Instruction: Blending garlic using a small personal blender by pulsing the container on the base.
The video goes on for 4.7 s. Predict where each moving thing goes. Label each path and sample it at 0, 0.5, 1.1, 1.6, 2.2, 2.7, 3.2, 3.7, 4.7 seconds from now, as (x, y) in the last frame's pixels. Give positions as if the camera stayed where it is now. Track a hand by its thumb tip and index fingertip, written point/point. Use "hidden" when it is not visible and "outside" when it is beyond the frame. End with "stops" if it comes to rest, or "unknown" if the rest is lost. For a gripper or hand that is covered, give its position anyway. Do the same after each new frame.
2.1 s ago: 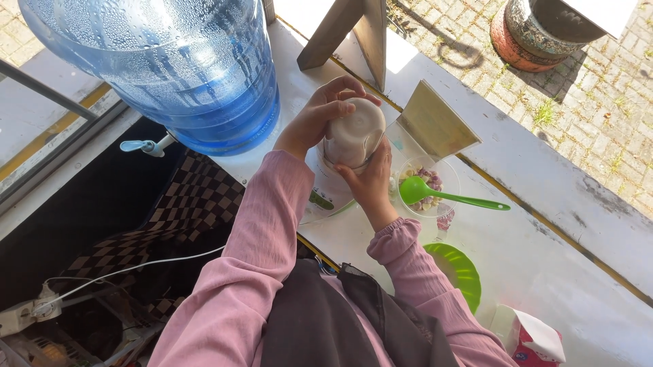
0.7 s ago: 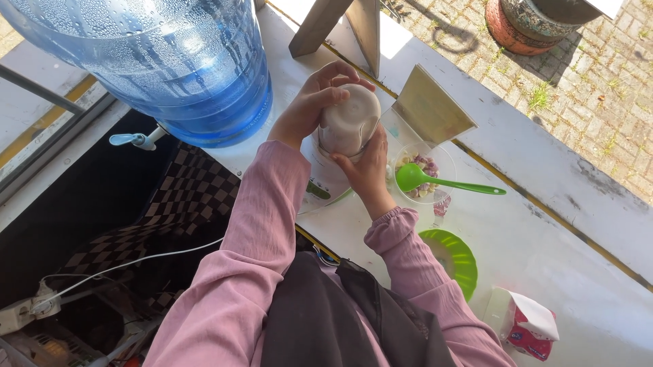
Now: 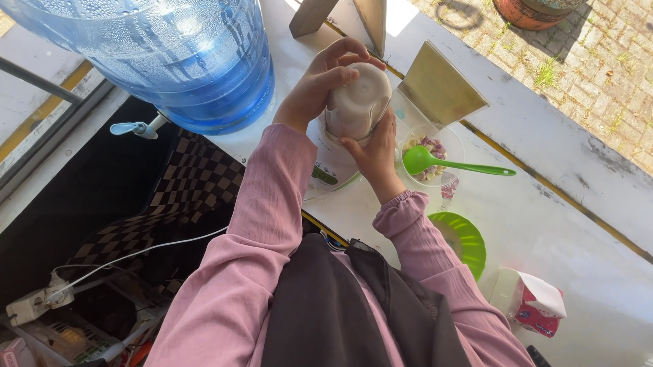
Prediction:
left hand: (355, 76)/(367, 61) (353, 78)/(362, 62) (356, 77)/(365, 65) (282, 131)/(296, 138) (300, 185)/(293, 162) (319, 185)/(301, 155) (296, 182)/(297, 144) (296, 185)/(292, 137) (286, 203)/(291, 203)

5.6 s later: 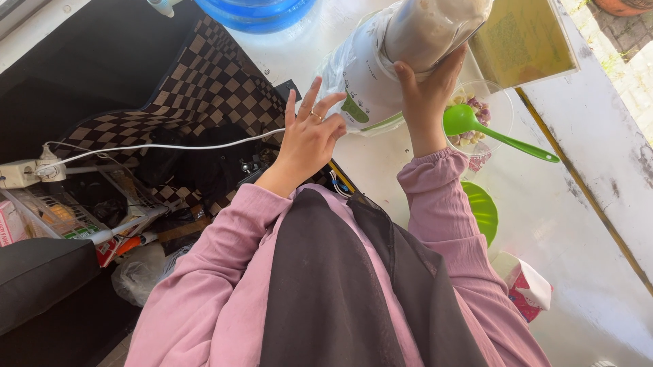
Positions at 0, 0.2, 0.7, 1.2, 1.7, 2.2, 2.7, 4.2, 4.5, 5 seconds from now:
left hand: (341, 128)/(339, 135) (348, 114)/(346, 125) (346, 129)/(342, 133) (329, 136)/(329, 139) (339, 132)/(337, 132) (341, 127)/(340, 127) (341, 126)/(344, 125) (333, 131)/(348, 117) (335, 131)/(349, 117) (331, 127)/(344, 120)

